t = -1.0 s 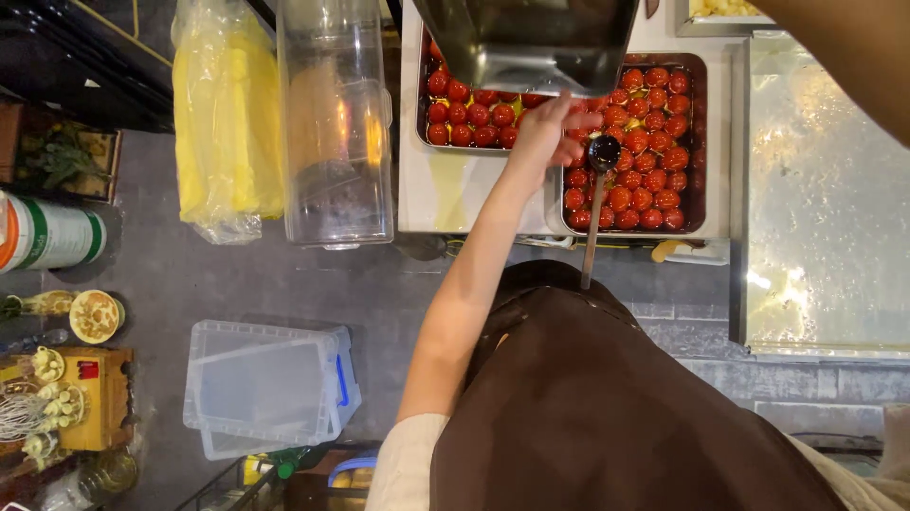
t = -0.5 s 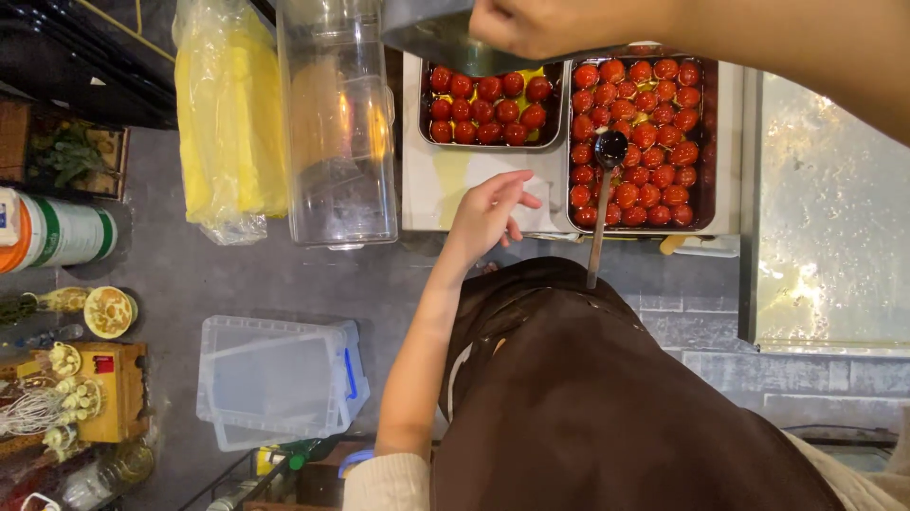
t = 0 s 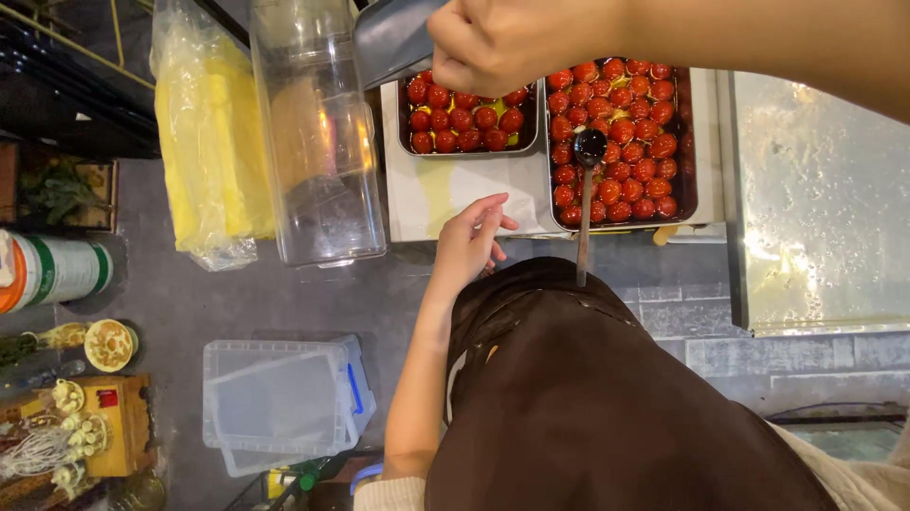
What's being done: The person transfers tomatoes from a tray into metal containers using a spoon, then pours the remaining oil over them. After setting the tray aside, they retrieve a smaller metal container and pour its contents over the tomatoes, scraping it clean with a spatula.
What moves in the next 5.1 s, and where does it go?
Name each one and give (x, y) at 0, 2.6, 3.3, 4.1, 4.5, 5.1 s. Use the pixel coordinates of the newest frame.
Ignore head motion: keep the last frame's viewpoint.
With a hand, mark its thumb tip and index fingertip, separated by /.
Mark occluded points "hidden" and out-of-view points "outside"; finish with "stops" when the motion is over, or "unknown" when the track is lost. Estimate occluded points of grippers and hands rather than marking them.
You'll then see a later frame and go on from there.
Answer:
empty stainless steel tray: (398, 40) hidden outside (874, 448) outside outside
left hand: (498, 211)/(507, 197) (411, 292)/(411, 273) (429, 280)/(431, 261) (666, 453)/(676, 444) outside outside

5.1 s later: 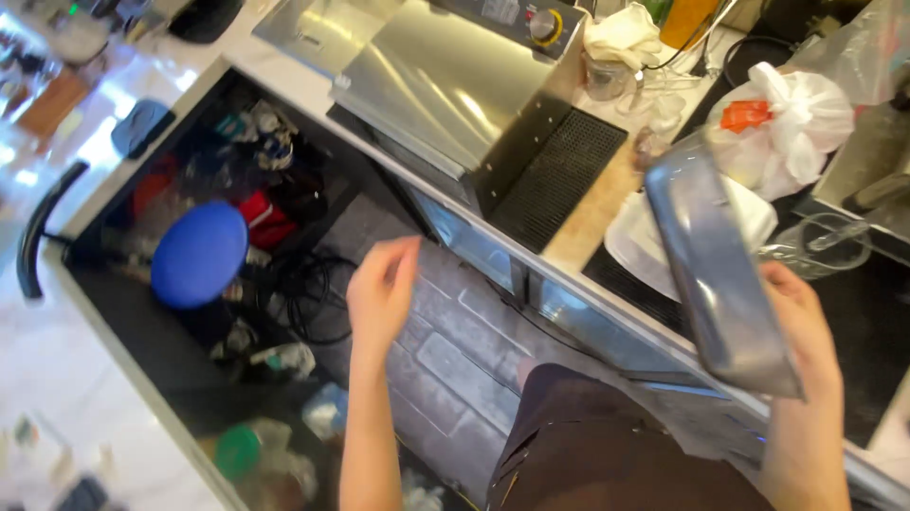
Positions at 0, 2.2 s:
empty stainless steel tray: (718, 267) outside
right hand: (747, 279)/(745, 280) outside

